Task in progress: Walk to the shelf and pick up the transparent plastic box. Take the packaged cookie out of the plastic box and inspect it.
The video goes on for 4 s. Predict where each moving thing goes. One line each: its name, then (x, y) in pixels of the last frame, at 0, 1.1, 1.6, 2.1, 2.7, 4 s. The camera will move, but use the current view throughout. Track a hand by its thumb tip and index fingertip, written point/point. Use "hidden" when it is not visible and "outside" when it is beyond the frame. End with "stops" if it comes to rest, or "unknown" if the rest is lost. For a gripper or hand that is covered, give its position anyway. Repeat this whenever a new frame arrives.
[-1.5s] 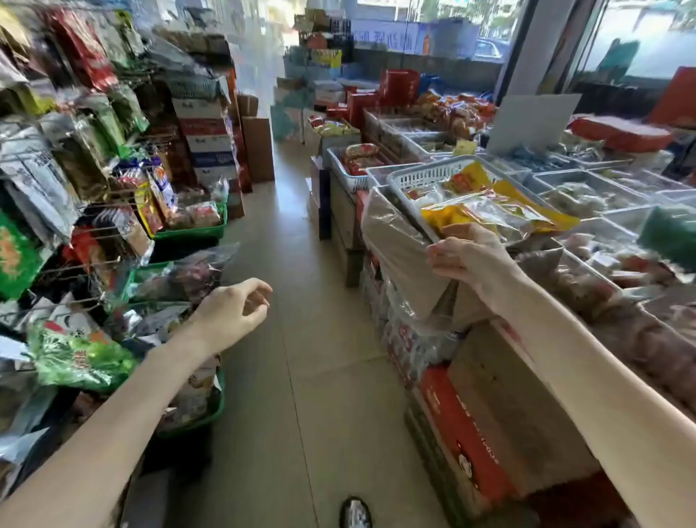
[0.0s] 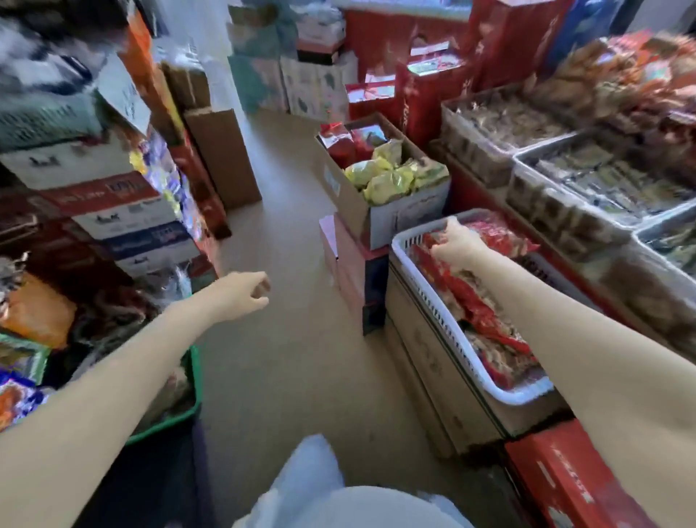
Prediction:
clear-wrapped cookie packet: hidden hidden hidden hidden (468, 124) (523, 79)
left hand: (266, 295)/(267, 284) (432, 118)/(444, 108) (460, 115)/(476, 102) (453, 103)/(470, 89) (448, 96)/(463, 87) (502, 74)/(502, 81)
right hand: (435, 244)/(451, 221) (483, 147)/(512, 136) (485, 138)/(510, 130) (466, 120)/(481, 116) (473, 119)/(474, 119) (543, 77)/(541, 76)

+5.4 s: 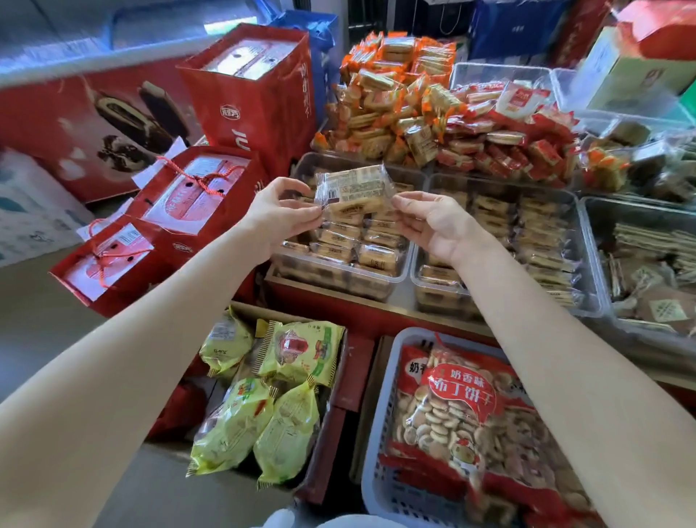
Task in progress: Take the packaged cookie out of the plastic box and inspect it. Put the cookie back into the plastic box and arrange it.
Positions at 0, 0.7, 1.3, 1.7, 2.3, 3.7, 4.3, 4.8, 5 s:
clear-wrapped cookie packet: (355, 188) (436, 231) (445, 240) stops
clear-wrapped cookie packet: hidden hidden hidden (287, 249) (321, 197) (397, 199) (448, 205) (456, 217) (456, 217)
left hand: (321, 210)/(312, 192) (329, 237)/(334, 218) (299, 240)/(301, 224) (248, 253)/(256, 238) (292, 199)/(296, 202) (368, 185)/(371, 185) (393, 209)/(387, 200) (326, 242)/(327, 234) (273, 254)/(278, 244)
right hand: (390, 203)/(392, 199) (474, 220)/(467, 223) (372, 207)/(369, 201) (307, 242)/(299, 242) (335, 194)/(336, 188) (426, 178)/(417, 181) (481, 199)/(475, 200) (403, 196)/(399, 193) (318, 219)/(323, 207)

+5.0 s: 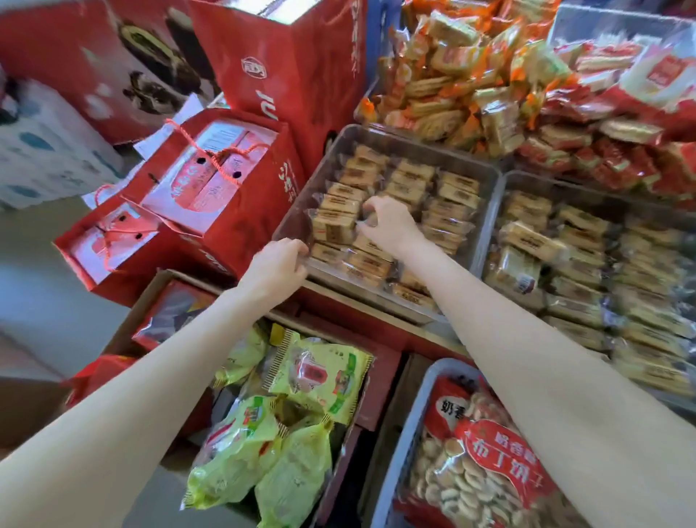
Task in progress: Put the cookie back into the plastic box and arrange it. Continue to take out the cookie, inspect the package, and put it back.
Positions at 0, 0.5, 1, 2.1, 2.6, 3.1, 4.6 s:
stack of wrapped cookie packets: (334, 223) (328, 219) (405, 176) (621, 255) (619, 255) (634, 259) (607, 218)
left hand: (297, 264)/(304, 248) (274, 247)/(291, 230) (372, 173)/(371, 168) (555, 203)/(562, 191) (518, 228)/(520, 219) (596, 283)/(611, 164) (564, 258)/(595, 160)
right hand: (357, 223)/(365, 205) (338, 230)/(339, 200) (407, 196)/(411, 164) (583, 279)/(583, 192) (604, 285)/(600, 192) (602, 280)/(603, 193) (641, 228)/(647, 212)

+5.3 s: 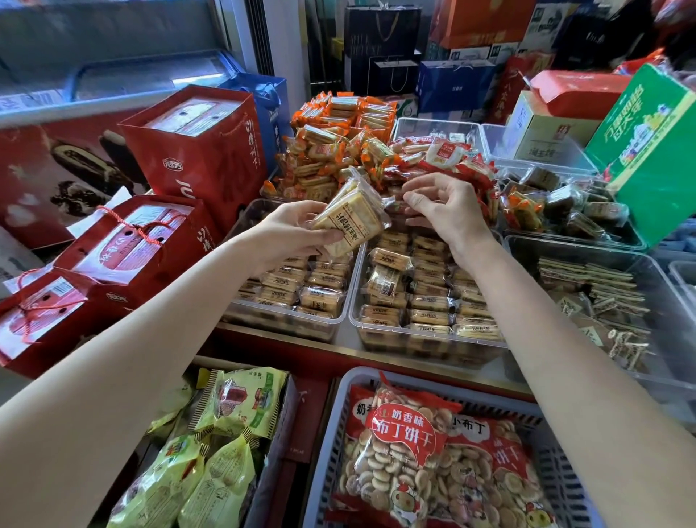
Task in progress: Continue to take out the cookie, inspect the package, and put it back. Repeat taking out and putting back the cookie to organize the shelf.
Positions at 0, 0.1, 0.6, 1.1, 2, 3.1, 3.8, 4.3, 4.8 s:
stack of wrapped cookie packets: (353, 216) (351, 208) (357, 218) (356, 234) (413, 294) hidden hidden (419, 304) (419, 304)
stack of wrapped cookie packets: hidden hidden hidden hidden hidden (256, 250) (258, 230) (317, 242) (331, 238)
left hand: (340, 237)/(341, 212) (341, 230)/(335, 201) (352, 242)/(342, 222) (349, 255)/(340, 217) (349, 278)/(351, 265) (202, 299)/(207, 291) (233, 257)/(218, 224) (291, 257)/(287, 247) (294, 245)/(293, 239)
right hand: (403, 198)/(403, 190) (387, 210)/(386, 208) (389, 213)/(396, 212) (374, 225)/(375, 215) (411, 302)/(421, 273) (263, 257)/(265, 228) (256, 247)/(263, 212) (320, 264)/(319, 224) (339, 256)/(341, 224)

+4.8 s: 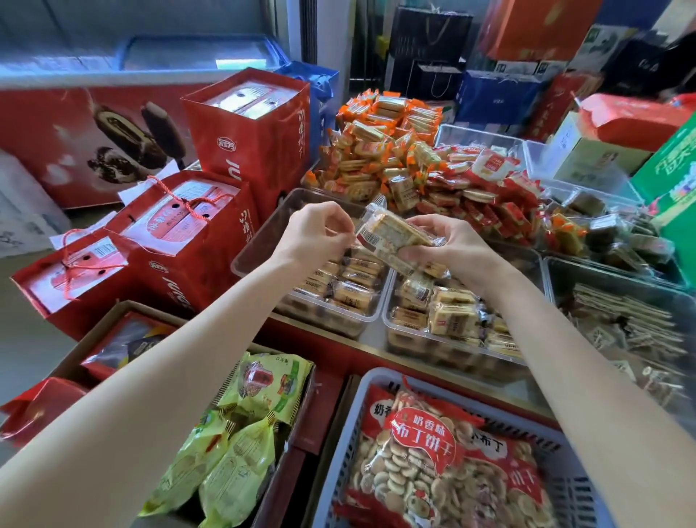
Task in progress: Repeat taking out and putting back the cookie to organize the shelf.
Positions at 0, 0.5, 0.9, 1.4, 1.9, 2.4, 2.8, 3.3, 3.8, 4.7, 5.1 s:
stack of wrapped cookie packets: (389, 236) (406, 233) (399, 236) (397, 223) (399, 232) (401, 247) (389, 239) (394, 228) (390, 245) (378, 248) (378, 251)
left hand: (352, 238)/(353, 233) (372, 213)/(378, 208) (358, 226)/(363, 216) (352, 206)/(351, 209) (362, 226)/(360, 221) (388, 271)/(397, 215) (369, 260)/(372, 229) (382, 257)/(382, 202) (373, 274)/(377, 219) (364, 276)/(364, 218) (365, 268)/(368, 216)
right hand: (398, 255)/(399, 224) (408, 260)/(413, 207) (402, 269)/(402, 215) (412, 256)/(413, 207) (408, 262)/(408, 213) (404, 278)/(403, 221) (434, 254)/(431, 240) (438, 245)/(433, 236) (426, 260)/(424, 251) (406, 255)/(403, 240) (417, 247)/(412, 238)

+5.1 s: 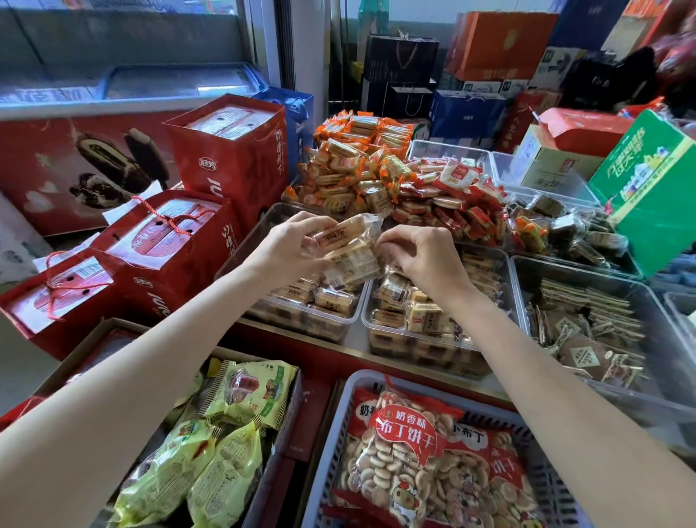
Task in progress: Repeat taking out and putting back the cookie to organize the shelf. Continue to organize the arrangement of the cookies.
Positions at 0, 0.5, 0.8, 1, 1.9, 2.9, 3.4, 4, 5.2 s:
stack of wrapped cookie packets: (348, 251) (354, 241) (365, 245) (370, 246) (383, 244) (443, 250) (441, 275) stops
left hand: (337, 267)/(338, 221) (343, 275)/(343, 217) (352, 279)/(355, 221) (358, 281)/(362, 225) (368, 277)/(375, 216) (368, 262)/(377, 259) (347, 286)/(350, 283) (234, 283)/(240, 273) (241, 227)/(240, 224)
right hand: (382, 246)/(378, 238) (395, 229)/(395, 218) (397, 230)/(395, 221) (401, 228)/(405, 227) (403, 224)/(415, 223) (430, 264)/(461, 248) (441, 276)/(444, 263) (302, 262)/(298, 252) (279, 239)/(292, 220)

